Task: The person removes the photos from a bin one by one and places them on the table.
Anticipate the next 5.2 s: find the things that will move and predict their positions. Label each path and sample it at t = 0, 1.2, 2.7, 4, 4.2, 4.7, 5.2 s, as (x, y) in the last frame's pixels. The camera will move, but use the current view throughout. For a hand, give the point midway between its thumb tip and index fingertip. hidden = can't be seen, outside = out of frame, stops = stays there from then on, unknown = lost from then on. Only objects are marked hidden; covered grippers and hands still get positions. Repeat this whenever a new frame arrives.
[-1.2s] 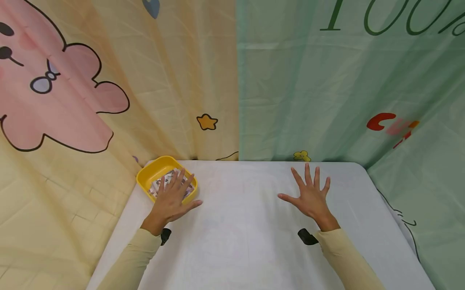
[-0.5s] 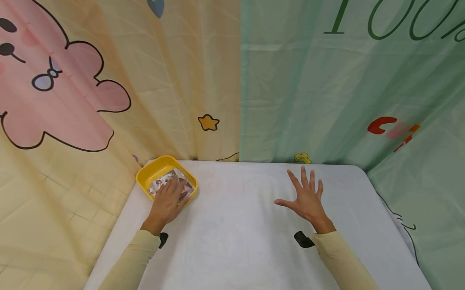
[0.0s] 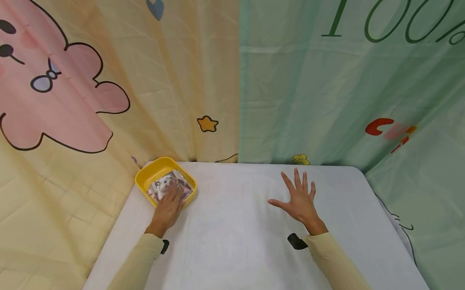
yellow plastic bin: (166, 183) (170, 185) (205, 204) (221, 223) (222, 224) stops
white hamster photo: (170, 188) (174, 189) (206, 209) (221, 228) stops
left hand: (181, 198) (184, 205) (210, 238) (223, 262) (223, 263) (223, 263) (223, 259)

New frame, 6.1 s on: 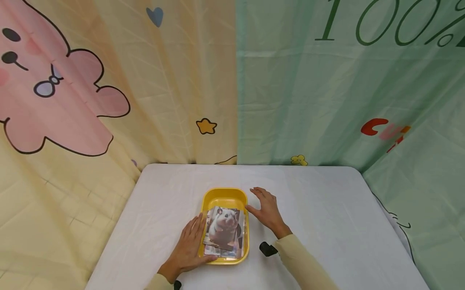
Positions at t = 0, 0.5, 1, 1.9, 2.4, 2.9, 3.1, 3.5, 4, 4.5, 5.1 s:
right hand: (246, 199) (234, 204) (225, 207) (221, 212) (220, 212) (220, 219) (217, 218) (215, 222) (218, 221) (218, 219) (227, 210)

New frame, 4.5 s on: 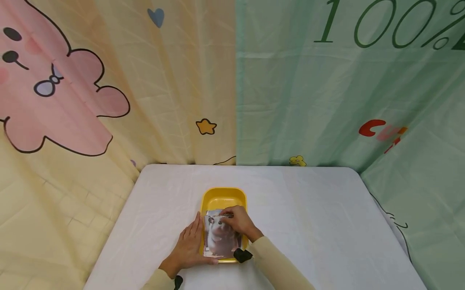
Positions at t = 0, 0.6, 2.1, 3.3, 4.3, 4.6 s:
white hamster photo: (221, 233) (226, 228) (264, 201) stops
right hand: (217, 219) (227, 210) (267, 185) (268, 186) (238, 195) (228, 203)

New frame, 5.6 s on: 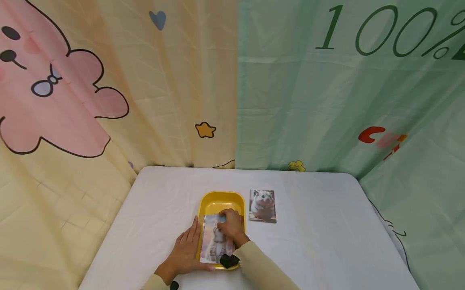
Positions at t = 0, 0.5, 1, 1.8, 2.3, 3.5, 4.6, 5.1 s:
tabby kitten photo with pastel sky: (217, 239) (216, 241) (216, 239) (216, 237) (222, 230) (260, 210) (296, 208) (295, 210)
right hand: (217, 220) (216, 221) (214, 219) (215, 215) (223, 209) (266, 192) (298, 190) (300, 188)

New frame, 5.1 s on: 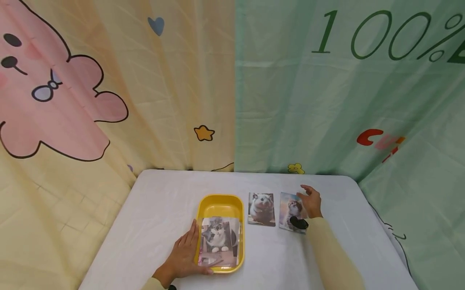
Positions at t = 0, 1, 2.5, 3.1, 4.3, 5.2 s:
gray and white cat photo: (217, 242) (217, 242) (217, 242) (215, 242) (217, 242) (240, 224)
right hand: (299, 191) (260, 200) (213, 221) (213, 229) (217, 226) (249, 209)

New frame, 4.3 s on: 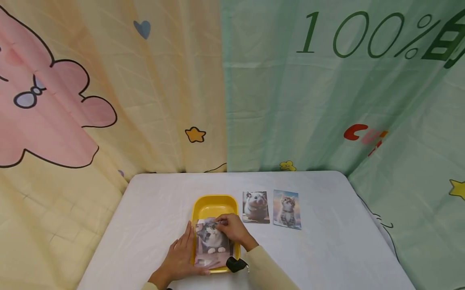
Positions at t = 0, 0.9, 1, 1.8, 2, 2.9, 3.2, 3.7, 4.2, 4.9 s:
gray and white cat photo: (213, 242) (235, 223) (240, 221) (289, 215) (302, 213) (321, 213) stops
right hand: (213, 227) (243, 208) (248, 205) (297, 200) (311, 199) (327, 200) (327, 198) (307, 200) (282, 199) (244, 204)

